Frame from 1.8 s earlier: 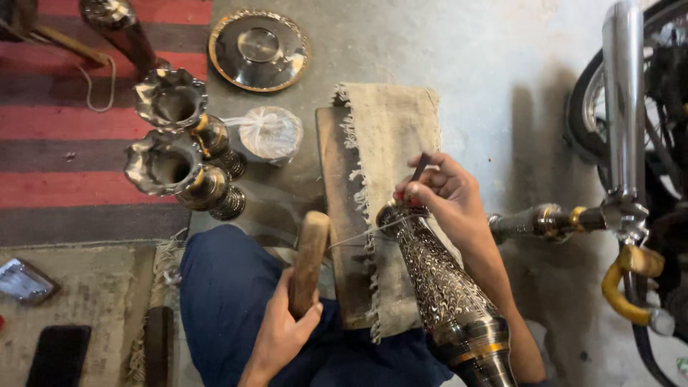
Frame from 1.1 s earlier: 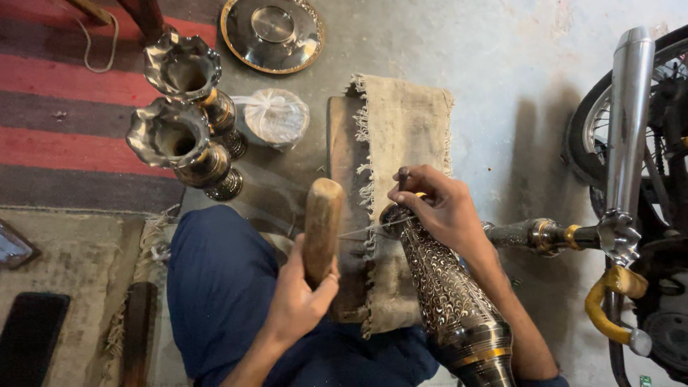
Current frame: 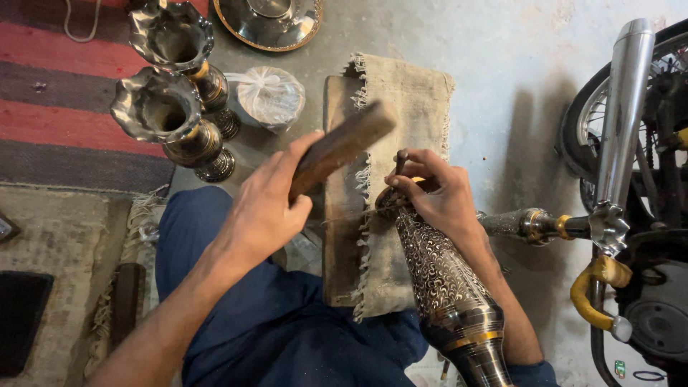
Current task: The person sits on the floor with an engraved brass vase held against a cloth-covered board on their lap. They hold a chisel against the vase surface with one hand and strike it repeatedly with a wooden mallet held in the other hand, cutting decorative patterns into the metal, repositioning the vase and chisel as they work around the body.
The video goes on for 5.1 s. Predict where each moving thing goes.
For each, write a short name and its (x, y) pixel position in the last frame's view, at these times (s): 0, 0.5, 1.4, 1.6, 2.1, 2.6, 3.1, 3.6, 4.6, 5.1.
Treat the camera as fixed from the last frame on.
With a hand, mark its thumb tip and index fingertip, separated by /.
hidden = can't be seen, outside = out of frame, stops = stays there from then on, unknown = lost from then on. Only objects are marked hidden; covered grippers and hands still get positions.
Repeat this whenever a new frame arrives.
wooden mallet stick: (317, 163) (309, 163) (330, 128) (332, 125) (339, 122) (341, 137) (357, 125) (339, 122) (355, 110) (359, 115)
small metal chisel with red band: (399, 169) (403, 164) (405, 154) (407, 154) (409, 155) (423, 150) (424, 148) (420, 147) (420, 143) (429, 142)
engraved black brass vase: (447, 282) (454, 273) (457, 262) (459, 264) (462, 263) (465, 261) stops
left hand: (304, 196)/(315, 128) (291, 175)/(329, 125) (317, 160)/(331, 97) (319, 156)/(335, 92) (325, 153)/(343, 89) (323, 165)/(346, 101) (340, 153)/(371, 87) (322, 126)/(369, 83) (332, 134)/(368, 70) (336, 150)/(360, 86)
right hand: (396, 178)/(401, 156) (402, 173)/(404, 150) (406, 164)/(404, 139) (408, 166)/(407, 141) (411, 163)/(409, 144) (420, 159)/(424, 137) (420, 157)/(424, 136) (418, 156)/(420, 131) (419, 155)/(421, 134) (427, 151)/(432, 132)

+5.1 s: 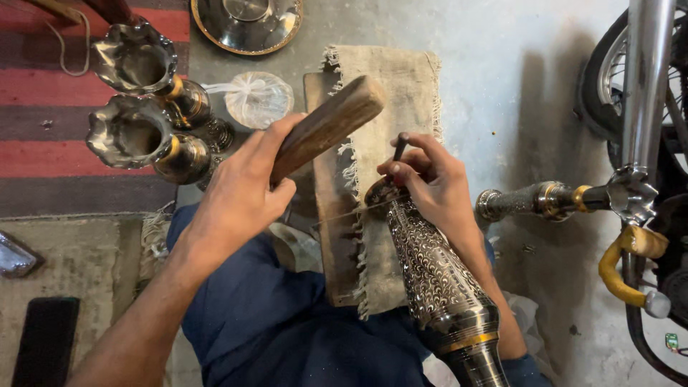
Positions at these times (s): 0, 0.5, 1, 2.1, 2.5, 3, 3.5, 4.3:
wooden mallet stick: (303, 143) (317, 141) (317, 122) (319, 115) (288, 130) (331, 101) (332, 108) (332, 92)
small metal chisel with red band: (398, 154) (398, 156) (396, 155) (397, 153) (411, 150) stops
left hand: (287, 181)/(297, 113) (294, 168)/(329, 103) (297, 159)/(317, 92) (300, 149)/(325, 76) (278, 141)/(318, 90) (312, 139)/(336, 74) (313, 142)/(344, 82) (315, 131)/(342, 65)

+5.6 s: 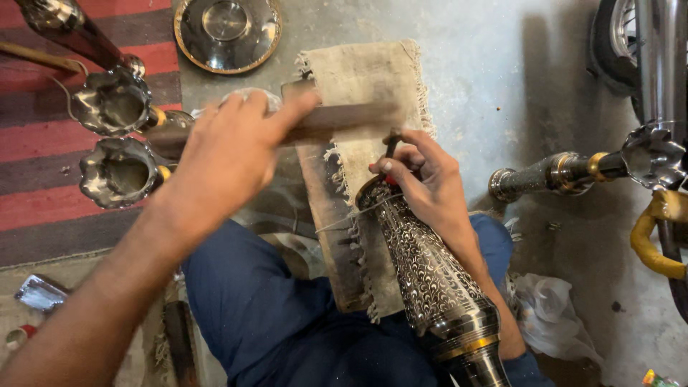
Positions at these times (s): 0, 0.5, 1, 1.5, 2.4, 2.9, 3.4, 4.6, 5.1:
wooden mallet stick: (277, 126) (309, 109) (303, 109) (305, 112) (287, 89) (267, 98) (302, 282) (322, 271) (309, 289)
small metal chisel with red band: (389, 154) (406, 149) (402, 150) (400, 146) (396, 140) (394, 137) (403, 142) (467, 137) (370, 153)
engraved black brass vase: (437, 279) (439, 278) (438, 279) (437, 277) (431, 270) (430, 270) (427, 269) (435, 262) (437, 266)
left hand: (266, 141)/(313, 91) (287, 136)/(319, 70) (289, 128)/(335, 76) (285, 131)/(329, 77) (271, 109)/(320, 57) (259, 111)/(308, 69) (307, 308)/(304, 266) (399, 148)/(389, 154) (322, 309)/(318, 275)
right hand: (387, 162)/(391, 138) (396, 158)/(407, 134) (396, 159)/(405, 135) (395, 158)/(401, 132) (391, 151)/(396, 127) (392, 146)/(393, 123) (382, 176)/(385, 150) (468, 134)/(467, 119) (371, 168)/(367, 146)

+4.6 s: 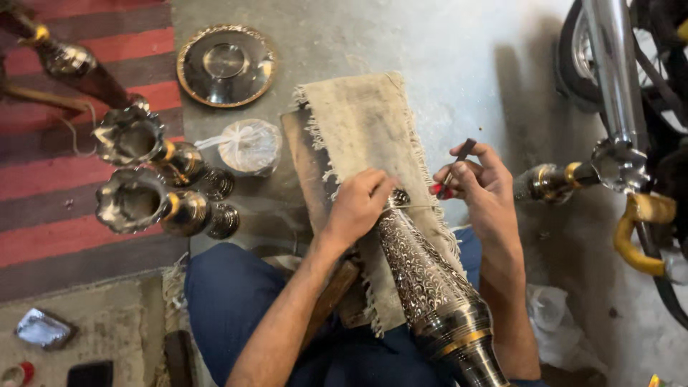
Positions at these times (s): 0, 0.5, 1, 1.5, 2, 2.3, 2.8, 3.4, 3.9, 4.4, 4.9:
wooden mallet stick: (329, 297) (317, 315) (272, 282) (262, 262) (263, 243) (256, 243) (256, 246) (250, 242) (250, 235) (254, 236) (255, 222)
small metal chisel with red band: (454, 167) (369, 185) (354, 195) (349, 197) (351, 196) (349, 195) (347, 197) (345, 198) (346, 196) (352, 190) (352, 190)
left hand: (394, 179)/(385, 184) (329, 334)/(323, 301) (322, 284)/(308, 257) (286, 284)/(259, 247) (283, 265)/(259, 217) (277, 264)/(248, 216) (267, 257)/(260, 209) (266, 252)/(253, 206) (265, 245)/(256, 200) (275, 257)/(250, 209) (277, 247)/(249, 193)
right hand: (454, 164)/(452, 151) (370, 197)/(366, 178) (357, 204)/(348, 181) (354, 204)/(343, 183) (355, 205)/(346, 183) (355, 205)/(343, 183) (353, 206)/(342, 185) (351, 206)/(339, 184) (351, 203)/(340, 182) (357, 199)/(349, 177) (354, 201)/(346, 177)

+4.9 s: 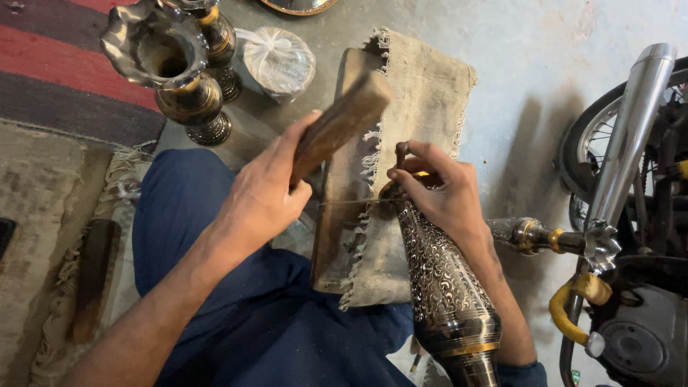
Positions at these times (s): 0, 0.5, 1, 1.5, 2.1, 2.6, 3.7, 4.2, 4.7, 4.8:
wooden mallet stick: (317, 145) (298, 154) (312, 146) (306, 140) (325, 133) (325, 144) (316, 128) (306, 134) (347, 106) (353, 113)
small metal chisel with red band: (400, 161) (397, 165) (395, 165) (393, 165) (408, 164) (407, 164) (406, 162) (411, 164) stops
left hand: (301, 182)/(310, 111) (283, 166)/(317, 112) (287, 168)/(318, 112) (296, 168)/(309, 103) (306, 164)/(327, 91) (302, 166)/(344, 105) (299, 149)/(341, 92) (288, 143)/(340, 98) (327, 145)/(349, 65) (328, 152)/(370, 76)
right hand: (395, 173)/(400, 146) (397, 175)/(400, 149) (397, 176)/(399, 152) (393, 177)/(396, 153) (402, 174)/(413, 151) (400, 174)/(409, 150) (402, 171)/(407, 149) (405, 170)/(409, 147) (409, 172)/(419, 149) (408, 173)/(419, 150)

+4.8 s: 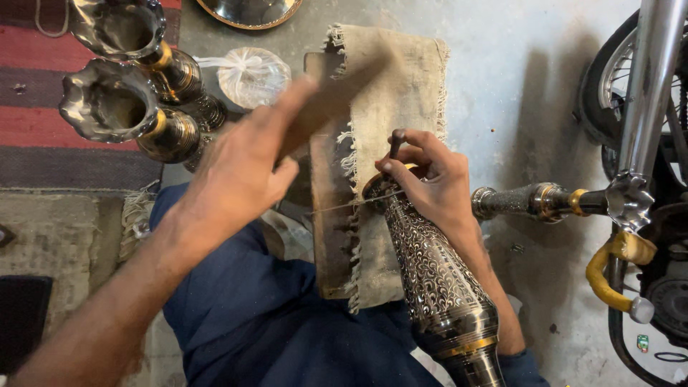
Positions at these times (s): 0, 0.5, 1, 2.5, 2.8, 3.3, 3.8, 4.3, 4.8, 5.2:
wooden mallet stick: (303, 118) (304, 130) (278, 132) (323, 111) (304, 116) (318, 108) (301, 107) (289, 102) (349, 69) (342, 92)
small metal chisel with red band: (393, 152) (392, 151) (391, 153) (407, 150) (404, 153) (403, 150) (405, 150) (408, 150) (416, 150) (415, 150)
left hand: (292, 161)/(306, 77) (286, 161)/(306, 90) (265, 134)/(314, 89) (302, 153)/(337, 73) (288, 133)/(344, 69) (304, 139)/(341, 61) (286, 122)/(348, 68) (279, 113)/(341, 64) (329, 111)/(356, 29) (311, 122)/(363, 58)
right hand: (387, 163)/(394, 137) (388, 163)/(391, 135) (390, 163)/(393, 136) (399, 161)/(409, 137) (399, 162)/(406, 137) (398, 162)/(403, 137) (399, 160)/(405, 135) (402, 155)/(408, 131) (408, 159)/(422, 135) (406, 159)/(419, 136)

